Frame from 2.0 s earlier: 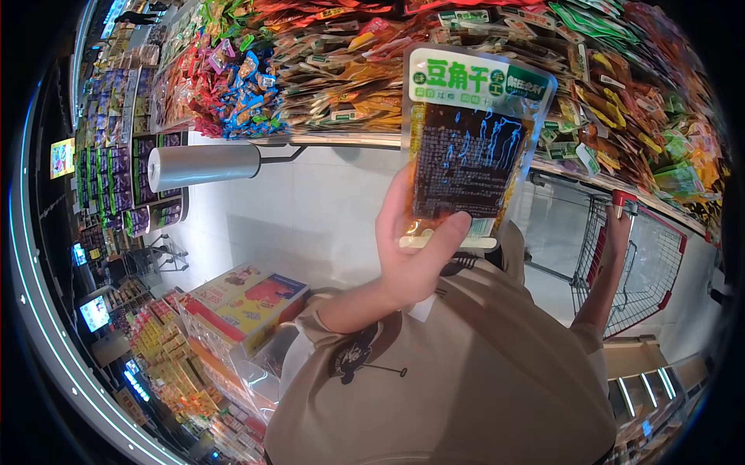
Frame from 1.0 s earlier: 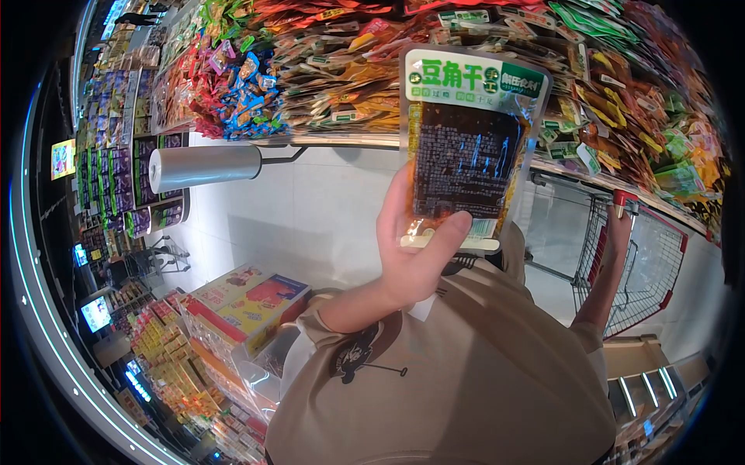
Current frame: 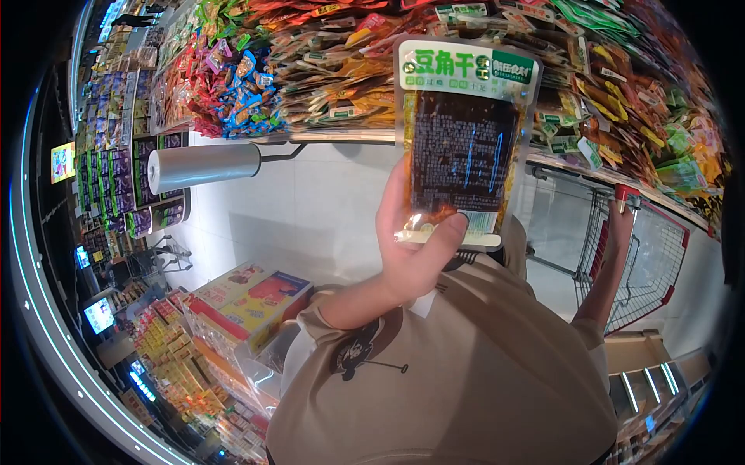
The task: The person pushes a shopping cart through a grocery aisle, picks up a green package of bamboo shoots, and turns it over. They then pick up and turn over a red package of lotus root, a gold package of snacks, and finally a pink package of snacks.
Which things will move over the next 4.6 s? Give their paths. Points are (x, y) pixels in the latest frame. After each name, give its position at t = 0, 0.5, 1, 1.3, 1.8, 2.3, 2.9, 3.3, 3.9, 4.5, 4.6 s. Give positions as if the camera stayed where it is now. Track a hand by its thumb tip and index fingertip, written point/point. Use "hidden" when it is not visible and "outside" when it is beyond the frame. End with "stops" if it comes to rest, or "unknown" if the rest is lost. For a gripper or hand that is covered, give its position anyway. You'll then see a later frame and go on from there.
green-labeled clear vegetable snack package: (462, 142) (427, 73) (482, 59) hidden hidden hidden hidden hidden hidden hidden hidden
red-edged lotus root package: hidden outside outside outside outside outside (486, 173) (435, 183) (386, 220) (402, 244) (407, 242)
wire shopping cart with red trim: (632, 258) (638, 258) (638, 263) (638, 262) (641, 262) (643, 266) (637, 257) (618, 254) (600, 279) stops
left hand: (459, 223)/(427, 139) (403, 105)/(403, 82) (462, 78)/(473, 58) (445, 78)/(449, 70) (452, 48)/(449, 38) outside (456, 167)/(469, 119) (388, 202)/(363, 135) (351, 249)/(310, 212) (357, 271)/(344, 220) (359, 261)/(356, 220)
right hand: (613, 201)/(611, 209) (612, 202)/(612, 207) (612, 201)/(613, 207) (612, 201)/(613, 206) (612, 201)/(613, 207) (613, 200)/(613, 209) (611, 197)/(609, 206) (616, 182)/(624, 193) (421, 210)/(401, 205) (431, 193)/(398, 192) (430, 195)/(401, 195)

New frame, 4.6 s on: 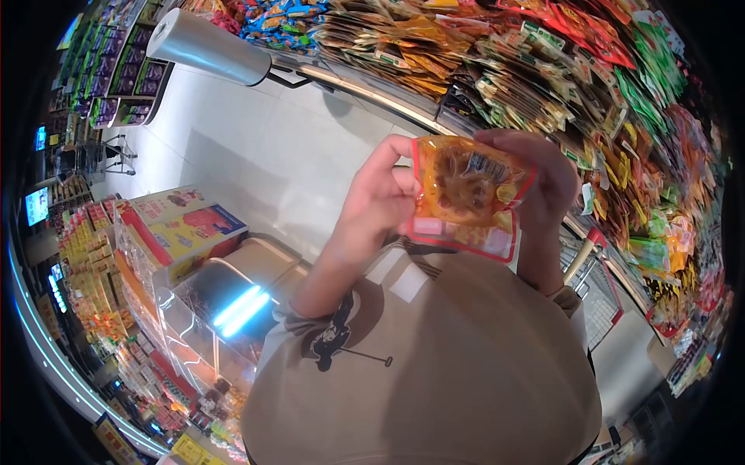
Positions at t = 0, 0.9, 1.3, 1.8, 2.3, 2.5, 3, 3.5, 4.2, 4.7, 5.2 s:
red-edged lotus root package: (466, 194) (464, 174) (463, 180) (471, 184) (454, 191) (451, 192) (453, 200) (456, 204) (434, 212) (423, 208) (416, 205)
left hand: (421, 192)/(429, 148) (431, 167)/(420, 168) (450, 192)/(457, 168) (458, 197)/(467, 183) (444, 218)/(444, 176) (442, 218)/(433, 193) (432, 219)/(441, 216) (441, 247)/(451, 224) (419, 257)/(424, 216) (400, 266)/(406, 223) (375, 254)/(386, 216)
right hand: (512, 158)/(496, 143) (517, 204)/(496, 166) (498, 193)/(481, 157) (522, 229)/(510, 150) (496, 216)/(472, 164) (492, 217)/(469, 167) (496, 228)/(478, 171) (498, 236)/(486, 181) (477, 250)/(458, 204) (469, 256)/(447, 222) (446, 244)/(422, 203)

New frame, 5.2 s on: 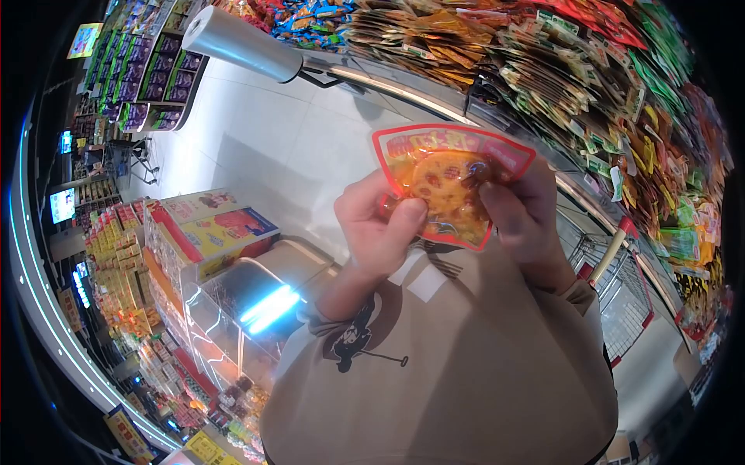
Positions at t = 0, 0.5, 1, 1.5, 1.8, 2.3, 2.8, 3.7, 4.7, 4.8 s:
red-edged lotus root package: (449, 184) (523, 83) outside stops
gold snack package: hidden hidden hidden hidden hidden hidden outside (237, 36) (257, 32) (264, 33)
left hand: (411, 203)/(421, 168) (418, 162)/(425, 144) (371, 191)/(378, 187) (346, 159)/(355, 157) (314, 144)/(323, 142) (323, 144)/(334, 143) (304, 99)/(316, 95) (240, 74)/(248, 68) (260, 72)/(272, 66) (263, 69)/(276, 63)
right hand: (482, 188)/(455, 147) (558, 74)/(552, 61) outside outside outside outside unknown

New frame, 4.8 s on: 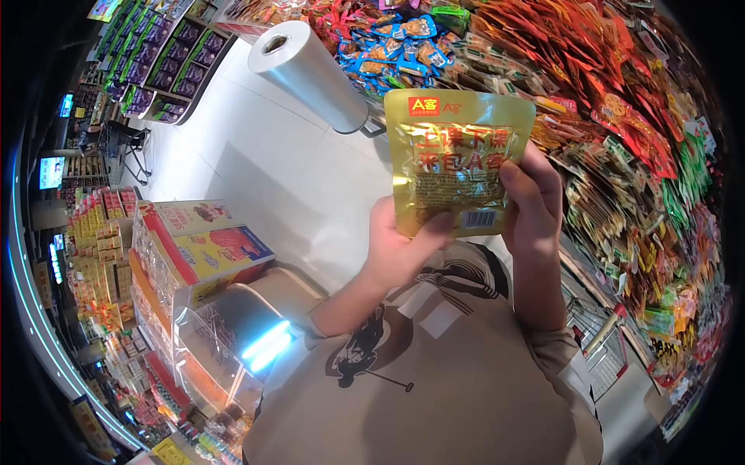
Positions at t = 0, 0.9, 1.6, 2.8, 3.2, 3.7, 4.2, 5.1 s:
gold snack package: (456, 163) (458, 179) (460, 175) (544, 186) (468, 190) (377, 202) (460, 190) (451, 189)
left hand: (445, 213)/(452, 203) (450, 240)/(448, 219) (439, 237)/(440, 218) (489, 311)/(505, 284) (434, 263)/(436, 206) (390, 190)/(422, 175) (407, 189)/(426, 181) (391, 223)/(404, 200)
right hand: (510, 166)/(479, 138) (510, 181)/(495, 143) (510, 190)/(496, 144) (542, 173)/(505, 178) (502, 163)/(485, 155) (416, 279)/(405, 249) (478, 250)/(480, 183) (520, 194)/(484, 158)

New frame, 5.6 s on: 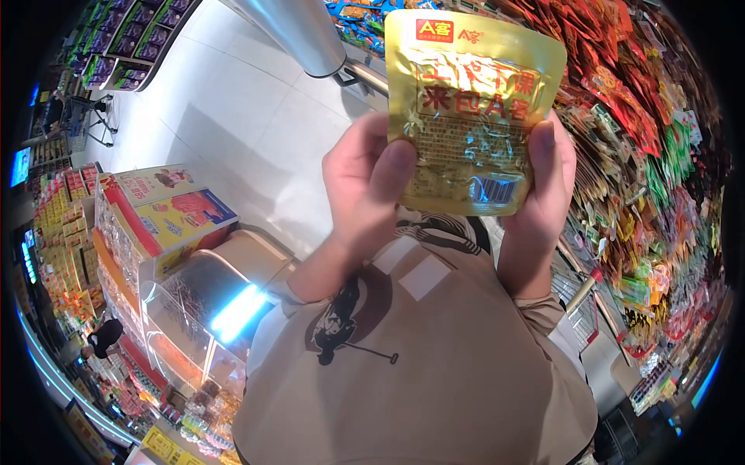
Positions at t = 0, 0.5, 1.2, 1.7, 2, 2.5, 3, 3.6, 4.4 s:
gold snack package: (469, 114) (466, 118) (606, 101) (653, 77) (655, 64) hidden hidden hidden hidden
wire shopping cart with red trim: (575, 308) (575, 308) (575, 308) (575, 308) (575, 308) (583, 311) (587, 313) (585, 293) (521, 282)
left hand: (395, 149)/(411, 118) (399, 153)/(415, 121) (423, 169)/(427, 164) (439, 211)/(440, 208) (442, 221)/(442, 217) (427, 220)/(427, 217) (362, 271)/(361, 269) (365, 242)/(367, 245) (333, 264)/(336, 259)
right hand: (547, 124)/(504, 86) (532, 119)/(495, 86) (624, 122)/(625, 110) (665, 92)/(668, 87) (664, 80)/(666, 73) (660, 109)/(667, 94) (572, 303)/(572, 315) (561, 291)/(553, 289) (501, 238)/(496, 241)

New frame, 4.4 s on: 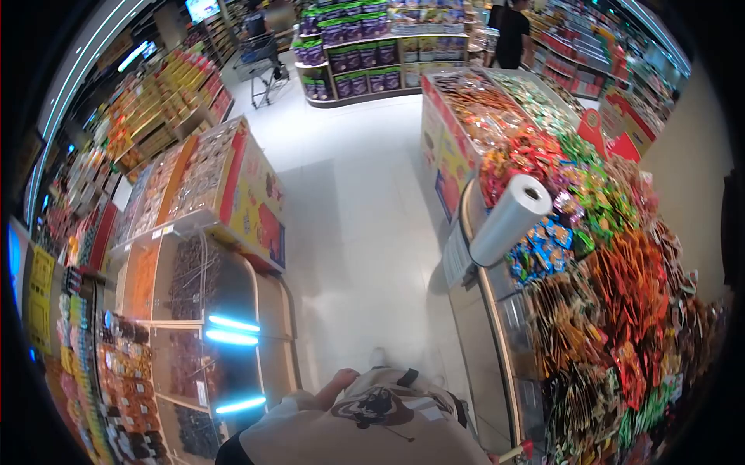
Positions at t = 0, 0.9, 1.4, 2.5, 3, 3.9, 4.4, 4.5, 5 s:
wire shopping cart with red trim: (514, 453) (487, 420) (500, 405) (509, 385) (500, 368) (486, 354) (483, 368) (473, 388) (469, 381)
left hand: (358, 378)/(361, 376) (355, 334)/(356, 336) (427, 238)/(430, 239) (470, 51)/(481, 52) (445, 37)/(448, 40) (485, 131)/(481, 137) (494, 144)/(491, 145) (496, 149)/(495, 150) (498, 177)/(500, 178)
right hand: (499, 433)/(492, 434) (459, 400)/(455, 404) (470, 382)/(465, 387) (480, 334)/(475, 335) (474, 328)/(470, 332) (464, 333)/(462, 347) (470, 331)/(465, 340) (459, 345)/(456, 349) (465, 342)/(462, 345)

